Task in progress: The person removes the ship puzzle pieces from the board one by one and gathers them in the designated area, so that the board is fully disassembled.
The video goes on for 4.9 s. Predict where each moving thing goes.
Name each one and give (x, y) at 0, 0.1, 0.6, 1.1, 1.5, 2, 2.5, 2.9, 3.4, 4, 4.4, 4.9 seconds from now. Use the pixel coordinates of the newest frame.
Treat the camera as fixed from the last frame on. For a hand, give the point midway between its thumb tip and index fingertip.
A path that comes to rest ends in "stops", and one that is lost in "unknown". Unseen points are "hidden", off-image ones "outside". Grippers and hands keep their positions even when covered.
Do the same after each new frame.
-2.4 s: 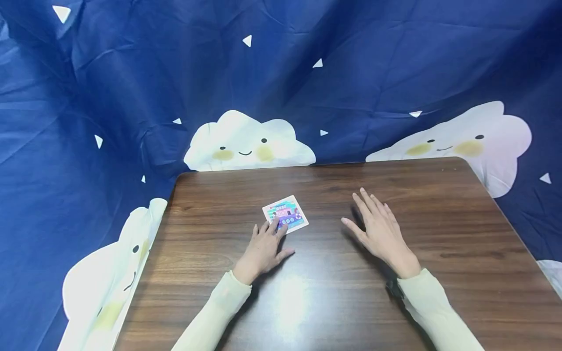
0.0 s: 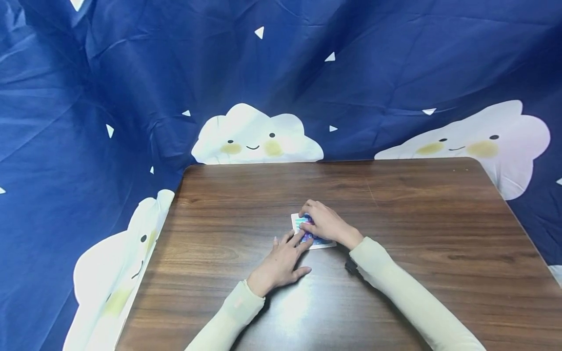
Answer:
white and teal corner puzzle piece: (299, 221) (299, 221) (304, 221) (308, 214) (323, 207) (338, 205) (342, 206) stops
right hand: (307, 221) (306, 221) (307, 218) (313, 212) (328, 203) (344, 202) (348, 204) (349, 204) (338, 202) (320, 211) (319, 213) (319, 217)

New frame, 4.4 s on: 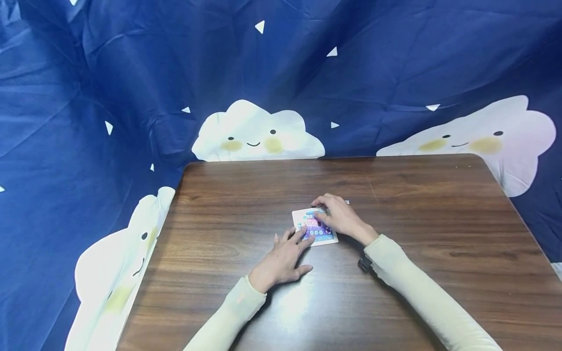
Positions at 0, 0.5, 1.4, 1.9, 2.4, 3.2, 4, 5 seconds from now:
blue-topped puzzle piece with ship windows: (312, 214) (312, 215) (314, 216) (315, 217) (334, 203) (356, 200) (365, 202) (363, 204)
right hand: (320, 210) (320, 215) (321, 218) (324, 216) (343, 201) (364, 197) stops

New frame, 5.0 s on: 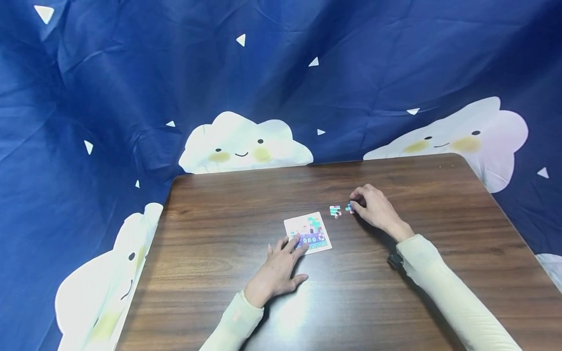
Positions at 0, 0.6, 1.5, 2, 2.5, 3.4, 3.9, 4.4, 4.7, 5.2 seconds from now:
right hand: (358, 201) (336, 202) (308, 221) (311, 224) (315, 225) stops

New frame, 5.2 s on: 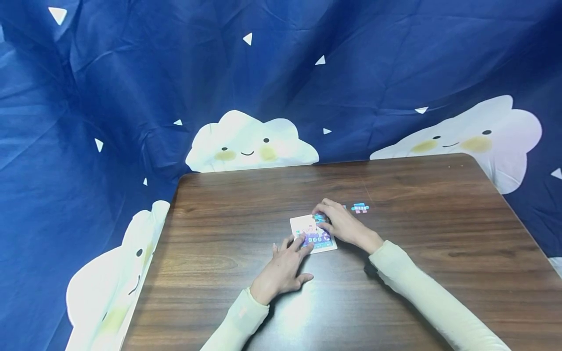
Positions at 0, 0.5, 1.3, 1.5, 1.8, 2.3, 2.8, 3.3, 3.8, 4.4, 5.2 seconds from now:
turquoise corner puzzle piece: (320, 219) (320, 220) (324, 225) (324, 226) (324, 228) (337, 209) (372, 198) (378, 201) (377, 204) (375, 204) (378, 207)
left hand: (319, 259) (324, 257) (330, 254) (330, 254) (330, 255) (330, 254) (330, 255) (329, 256) stops
right hand: (322, 221) (323, 223) (327, 230) (327, 231) (328, 233) (338, 210) (374, 194) (384, 199) (383, 202) (376, 197) (318, 218)

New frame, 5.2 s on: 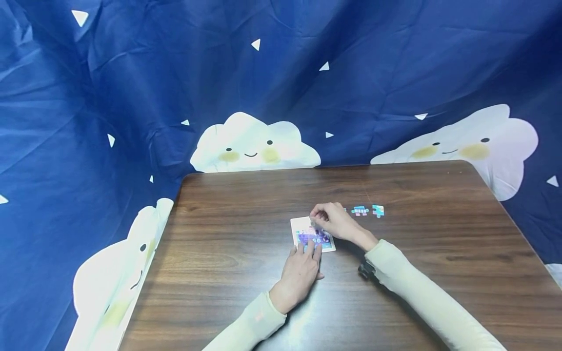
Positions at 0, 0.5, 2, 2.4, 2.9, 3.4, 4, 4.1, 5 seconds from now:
purple and teal edge puzzle piece: (302, 236) (302, 236) (303, 235) (302, 235) (304, 235) (309, 228) (332, 222) (334, 223) (340, 227)
right hand: (318, 219) (311, 228) (309, 229) (309, 228) (309, 231) (314, 225) (338, 220) (340, 221) (345, 227)

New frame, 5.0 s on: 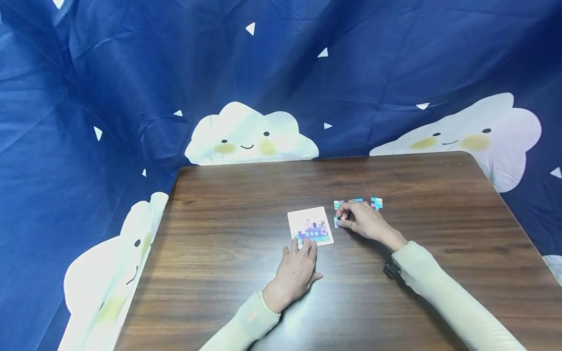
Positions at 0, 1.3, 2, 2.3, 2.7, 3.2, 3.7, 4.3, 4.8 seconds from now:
pink and purple puzzle piece: (311, 228) (311, 228) (311, 228) (311, 228) (312, 229) (312, 229) (312, 226) (314, 222) (327, 214)
right hand: (344, 221) (324, 216) (315, 220) (315, 221) (315, 222) (315, 223) (316, 224) (317, 219) (331, 210)

